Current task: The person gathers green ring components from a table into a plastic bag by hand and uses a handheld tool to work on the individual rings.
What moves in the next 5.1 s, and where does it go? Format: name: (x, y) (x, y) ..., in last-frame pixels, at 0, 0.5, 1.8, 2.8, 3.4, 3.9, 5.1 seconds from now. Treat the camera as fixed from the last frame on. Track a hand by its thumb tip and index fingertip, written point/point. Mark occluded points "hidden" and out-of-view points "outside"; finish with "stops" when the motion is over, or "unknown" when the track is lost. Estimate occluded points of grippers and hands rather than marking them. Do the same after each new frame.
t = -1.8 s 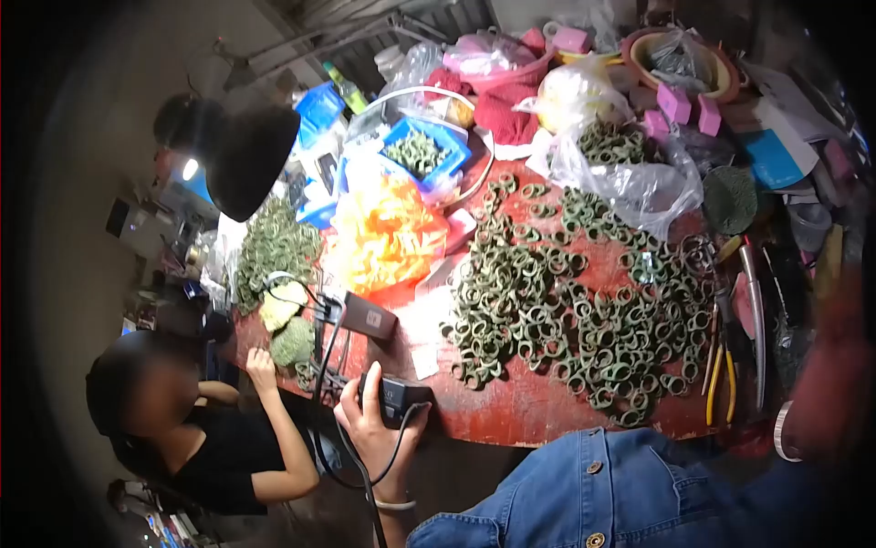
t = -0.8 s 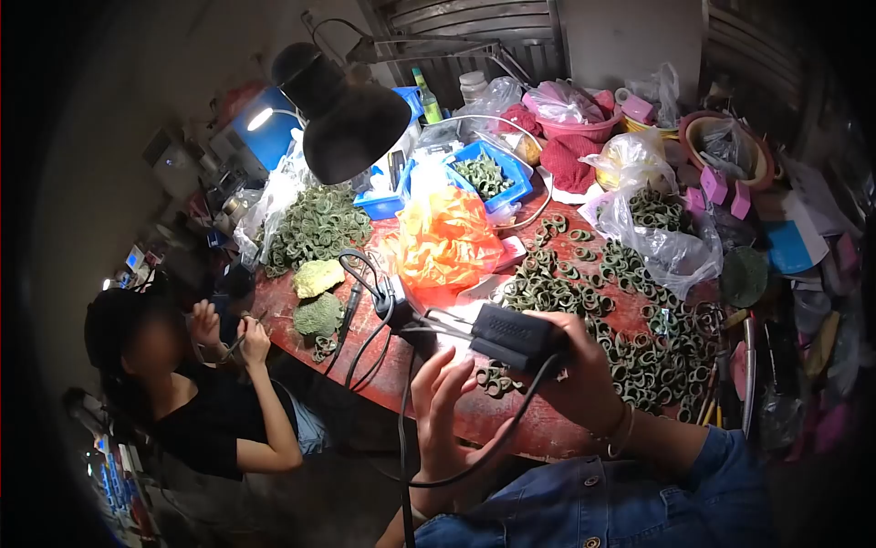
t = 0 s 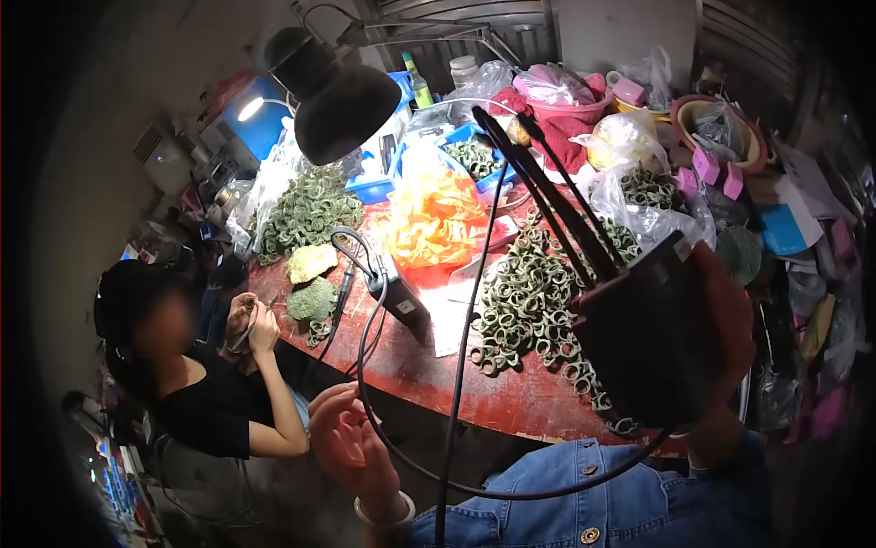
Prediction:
black power adapter with cables: (650, 342) (397, 456) (379, 430) (379, 297) (393, 288) (390, 300) (401, 279)
gray box-shaped charger: (401, 301) hidden (381, 289) (428, 295) (425, 296) (428, 296) (420, 302)
left hand: (364, 420)/(350, 396) (348, 371)/(345, 333) (389, 439)/(408, 407) (371, 313)/(397, 311) (394, 321)/(369, 286) (400, 328)/(383, 278) (381, 430)/(426, 430)
right hand: (643, 347)/(693, 262) (448, 410)/(390, 448) (394, 306)/(370, 272) (433, 322)/(442, 283) (424, 325)/(442, 288) (433, 325)/(443, 289) (410, 429)/(415, 414)

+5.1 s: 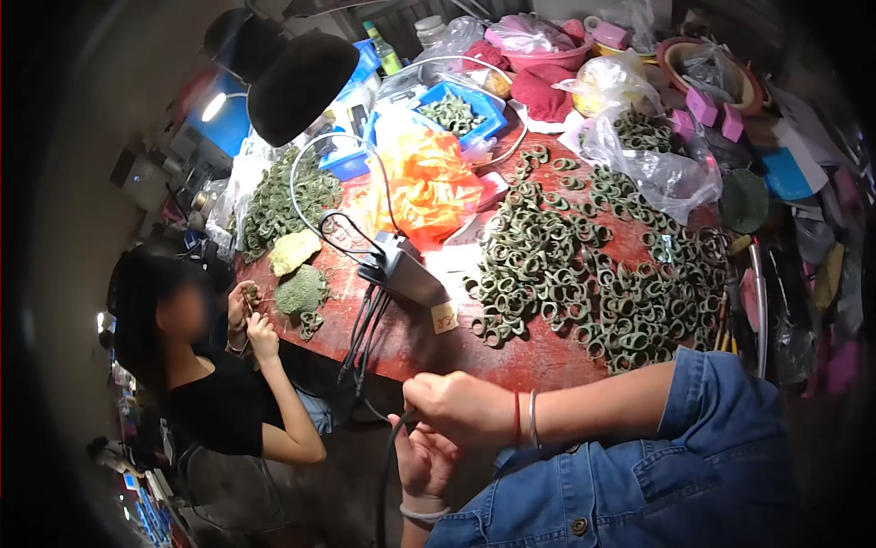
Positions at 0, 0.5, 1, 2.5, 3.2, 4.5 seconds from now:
handful of green rings: hidden hidden (652, 355) (642, 259) (628, 271) (655, 137)
left hand: (387, 419)/(434, 414) (376, 428)/(380, 423) (635, 390)/(623, 340) (603, 246)/(629, 239) (595, 245)/(626, 242) (653, 152)/(643, 115)
right hand: (416, 419)/(419, 402) (582, 450)/(573, 424) (670, 398)/(698, 337) (649, 285)/(656, 247) (655, 295)/(660, 245) (704, 222)/(696, 199)

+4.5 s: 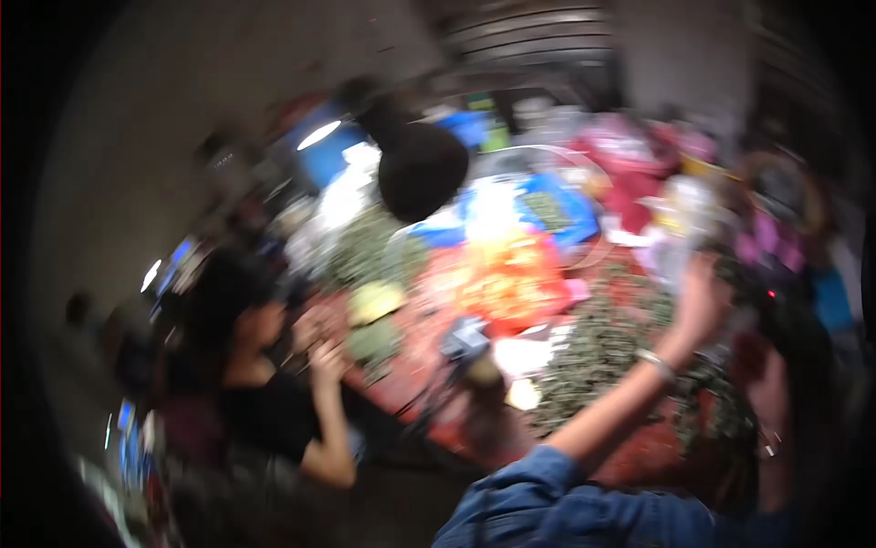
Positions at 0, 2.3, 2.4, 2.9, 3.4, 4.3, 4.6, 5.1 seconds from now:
left hand: (717, 285)/(715, 249) (509, 539)/(517, 539) (540, 521)/(538, 512) (548, 503)/(548, 504) (529, 515)/(523, 523) (592, 415)/(573, 369) (622, 418)/(613, 370) (679, 374)/(684, 361)
right hand: (745, 358)/(744, 335) (626, 514)/(613, 503) (630, 509)/(618, 500) (639, 497)/(628, 485) (659, 500)/(662, 474) (744, 544)/(731, 518) outside/(707, 539) (687, 471)/(686, 458)

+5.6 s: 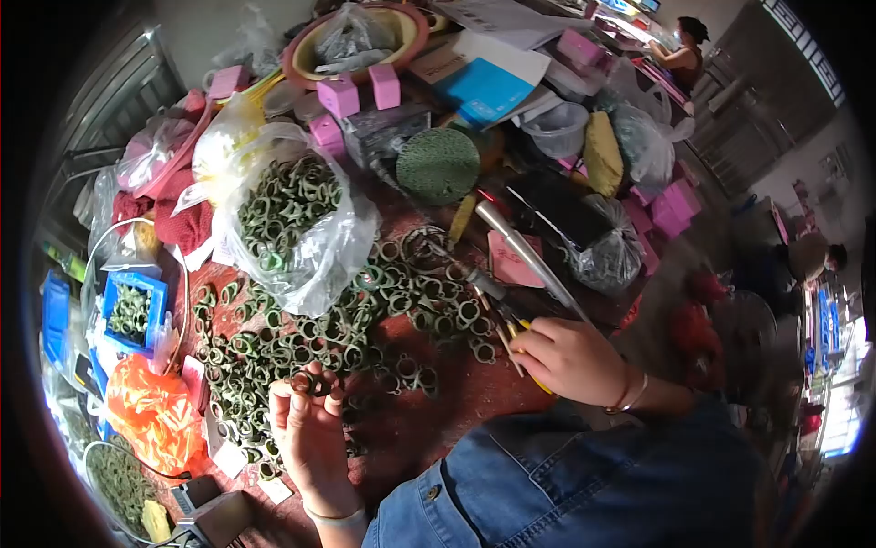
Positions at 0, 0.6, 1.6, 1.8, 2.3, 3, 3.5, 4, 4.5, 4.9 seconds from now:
wooden-handled carving tool: (504, 337) (493, 365) (505, 343) (466, 368) (447, 373) (460, 354) (380, 390) (382, 399) (380, 401) (433, 381)
green ring: (311, 385) (318, 389) (328, 394) (333, 394) (344, 393) (331, 398) (318, 396) (300, 414) hidden hidden
left hand: (294, 395)/(294, 387) (303, 403)/(304, 395) (326, 410)/(324, 368) (334, 411)/(330, 374) (347, 413)/(338, 382) (313, 407)/(337, 376) (301, 405)/(318, 377) (283, 389)/(294, 385) (303, 381)/(342, 357) (282, 383)/(314, 354)
right hand: (514, 367)/(525, 361) (514, 376)/(522, 369) (440, 362)/(427, 347) (390, 396)/(364, 380) (378, 391)/(350, 382) (377, 364)/(355, 348) (381, 395)/(343, 367) (385, 400)/(352, 376) (357, 413)/(330, 388) (393, 409)/(370, 359)

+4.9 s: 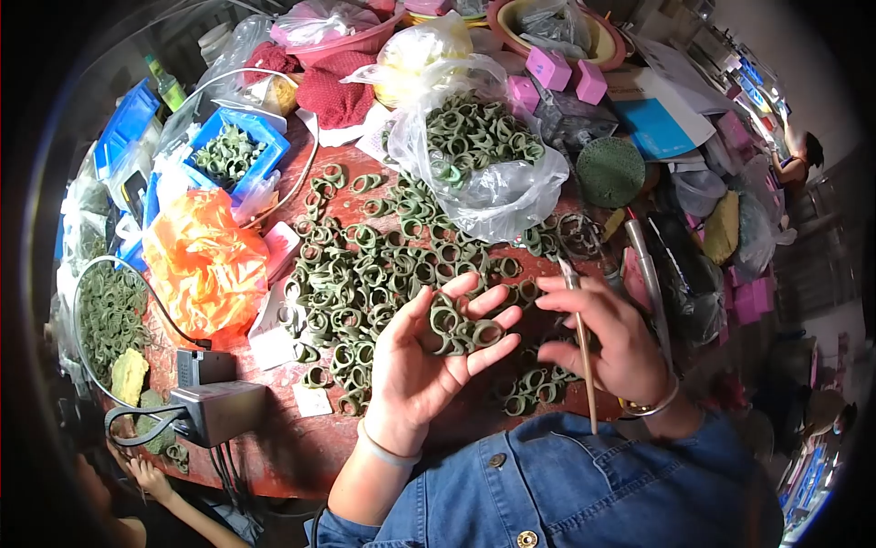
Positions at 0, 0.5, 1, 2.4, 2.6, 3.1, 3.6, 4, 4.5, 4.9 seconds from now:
wooden-handled carving tool: (582, 345) (543, 385) (549, 382) (607, 233) (591, 244) stops
large handful of green rings: hidden hidden hidden (448, 336) (448, 336) (448, 336) (429, 315) (400, 332) (377, 316) (368, 219)
left hand: (419, 289)/(472, 276) (414, 290)/(459, 269) (412, 295)/(466, 283) (454, 409)/(396, 339) (456, 400)/(407, 332) (441, 369)/(398, 310) (404, 290)/(389, 261) (401, 338)/(397, 298) (332, 282)/(356, 260) (325, 194)/(345, 162)
right hand: (540, 357)/(545, 301) (513, 378)/(512, 338) (495, 360)/(493, 319) (599, 247)/(617, 251) (626, 193)/(643, 198) (497, 342)/(478, 253) (443, 336)/(429, 276) (429, 355)/(383, 271) (513, 227)/(516, 197) (520, 226)/(519, 215)

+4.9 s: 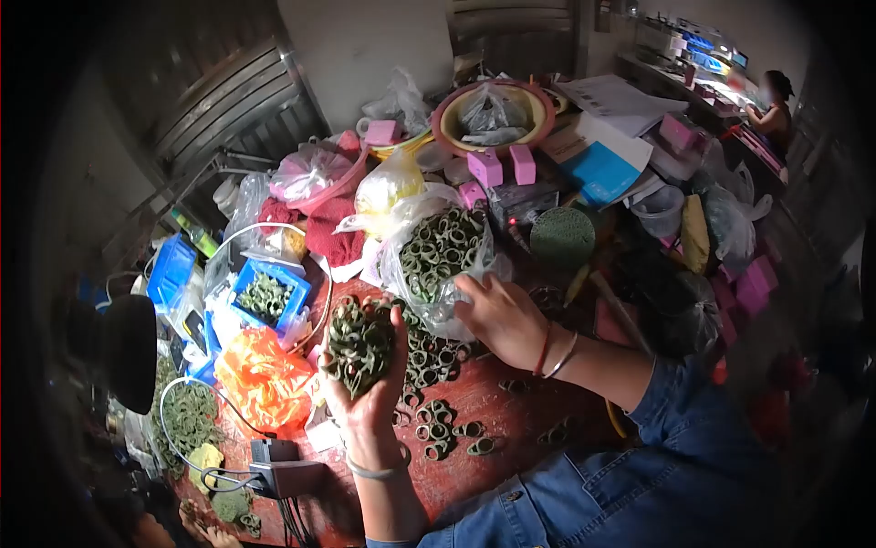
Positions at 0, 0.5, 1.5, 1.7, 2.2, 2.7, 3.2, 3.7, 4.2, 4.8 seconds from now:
clear plastic bag of green rings: (443, 260) (457, 267) (442, 271) (438, 281) (423, 284) (433, 218) (544, 187) (560, 196) (495, 215) (370, 254)
large handful of green rings: (360, 342) (428, 243) hidden hidden hidden hidden hidden hidden hidden hidden
left hand: (332, 330)/(338, 310) (429, 226)/(430, 225) (463, 333)/(470, 322) (437, 352)/(439, 340) (415, 331)/(417, 316) (371, 318)/(357, 305) (415, 388)/(390, 364) (441, 276)/(414, 253) (423, 332)/(417, 329) (449, 346)/(426, 329)
right hand: (471, 320)/(469, 312) (480, 353)/(477, 339) (442, 226)/(433, 203) (429, 205)/(419, 194) (433, 328)/(435, 305) (409, 65)/(423, 101) (529, 16)/(541, 51) (603, 24)/(621, 76) (434, 56)/(450, 95) (310, 145)/(315, 166)

